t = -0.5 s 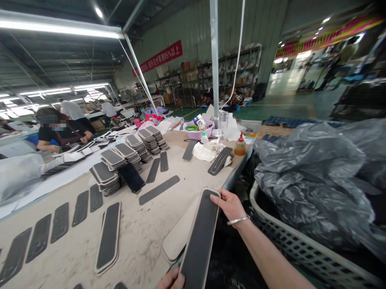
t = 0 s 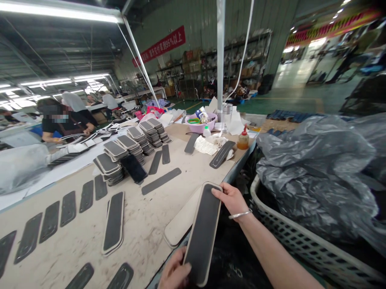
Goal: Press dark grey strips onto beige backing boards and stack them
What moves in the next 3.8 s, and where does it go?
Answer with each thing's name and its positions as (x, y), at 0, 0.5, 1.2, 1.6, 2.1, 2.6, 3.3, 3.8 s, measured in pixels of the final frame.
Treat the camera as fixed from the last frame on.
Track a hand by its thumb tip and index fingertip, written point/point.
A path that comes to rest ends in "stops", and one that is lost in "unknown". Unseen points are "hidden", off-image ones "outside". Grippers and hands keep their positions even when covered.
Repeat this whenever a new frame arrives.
beige board topped with dark grey strip: (203, 234) (210, 237) (216, 239) (211, 243) (215, 239) (215, 240) (212, 239) (218, 224)
left hand: (189, 264)/(196, 251) (203, 239)/(210, 242) (208, 241)/(214, 249) (202, 209)/(204, 206) (207, 209)/(209, 212) (211, 205)/(207, 199) (197, 198)/(203, 198) (216, 244)/(221, 245)
right hand: (212, 191)/(218, 195) (213, 198)/(213, 191) (216, 198)/(217, 199) (210, 205)/(211, 199) (215, 199)/(217, 198) (213, 202)/(215, 208) (210, 210)/(207, 217) (222, 192)/(218, 198)

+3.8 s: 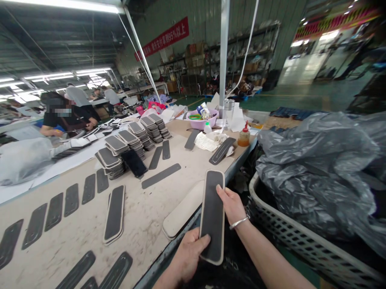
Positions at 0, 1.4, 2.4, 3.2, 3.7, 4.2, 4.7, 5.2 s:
beige board topped with dark grey strip: (213, 217) (182, 227) (101, 214) (108, 203) stops
beige backing board: (184, 210) (184, 210) (184, 210) (184, 210) (185, 197) (170, 195) stops
dark grey strip: (162, 175) (162, 175) (162, 175) (162, 175) (162, 175) (162, 175) (162, 174) (167, 181)
left hand: (211, 235)/(216, 237) (161, 268)/(163, 268) (107, 209)/(100, 202) (167, 217)/(161, 198) (174, 216)/(172, 201) (156, 197)/(157, 194) (144, 190)/(143, 191) (135, 197)/(138, 198)
right hand: (218, 186)/(214, 192) (222, 186)/(219, 183) (214, 204)/(214, 200) (201, 201)/(198, 184) (208, 196)/(210, 179) (188, 200)/(186, 188) (188, 200)/(186, 191) (190, 181)/(191, 172)

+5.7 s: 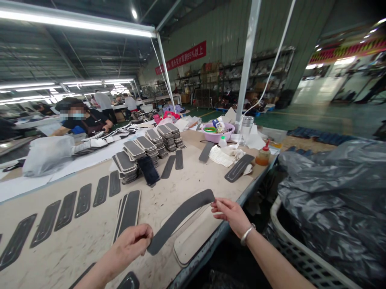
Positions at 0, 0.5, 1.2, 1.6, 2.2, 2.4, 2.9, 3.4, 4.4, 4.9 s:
dark grey strip: (181, 214) (182, 213) (187, 211) (187, 210) (187, 209) (188, 209) (187, 208) (187, 211) (188, 212) (189, 214)
left hand: (150, 242)/(147, 245) (158, 223)/(153, 228) (168, 220)/(162, 225) (166, 223)/(162, 225) (163, 218)/(162, 220) (165, 223)/(163, 223) (162, 219)/(161, 221) (163, 222)/(162, 226) (164, 226)/(162, 228) (166, 228)/(164, 231)
right hand: (219, 200)/(213, 202) (209, 196)/(211, 202) stops

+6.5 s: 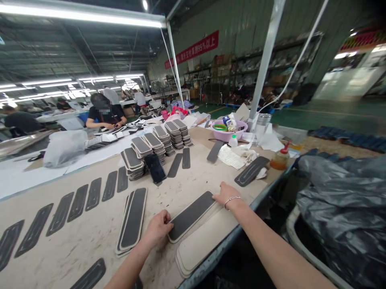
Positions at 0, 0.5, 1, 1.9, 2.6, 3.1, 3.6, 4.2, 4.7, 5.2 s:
beige backing board: (193, 217) (200, 231) (236, 272) outside outside outside outside (198, 210) (194, 212) (193, 211)
dark grey strip: (192, 215) (199, 228) (231, 264) outside outside outside (258, 288) (198, 208) (195, 210) (194, 210)
left hand: (170, 225)/(170, 222) (193, 242)/(189, 229) unknown
right hand: (214, 196)/(220, 187) (213, 214)/(202, 217) (234, 232)/(227, 222) (247, 240)/(243, 233) (255, 236)/(249, 228) (266, 228)/(265, 234) (268, 219)/(263, 222) (217, 197)/(216, 191) (200, 202)/(202, 204) (201, 201)/(202, 204)

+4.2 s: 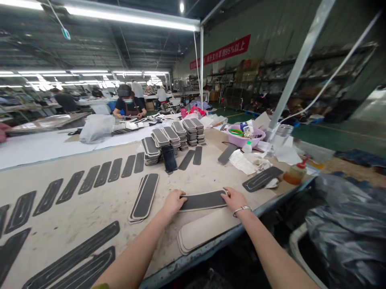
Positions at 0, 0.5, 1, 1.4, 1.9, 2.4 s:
left hand: (185, 199)/(187, 196) (192, 197)/(192, 199) (192, 197)/(192, 199) (191, 196)/(192, 199) (191, 197)/(192, 197) (204, 203)/(202, 193)
right hand: (223, 194)/(223, 189) (206, 196)/(207, 198) (207, 195)/(207, 198) (204, 195)/(203, 191) (210, 209)/(213, 199) (215, 210)/(219, 199)

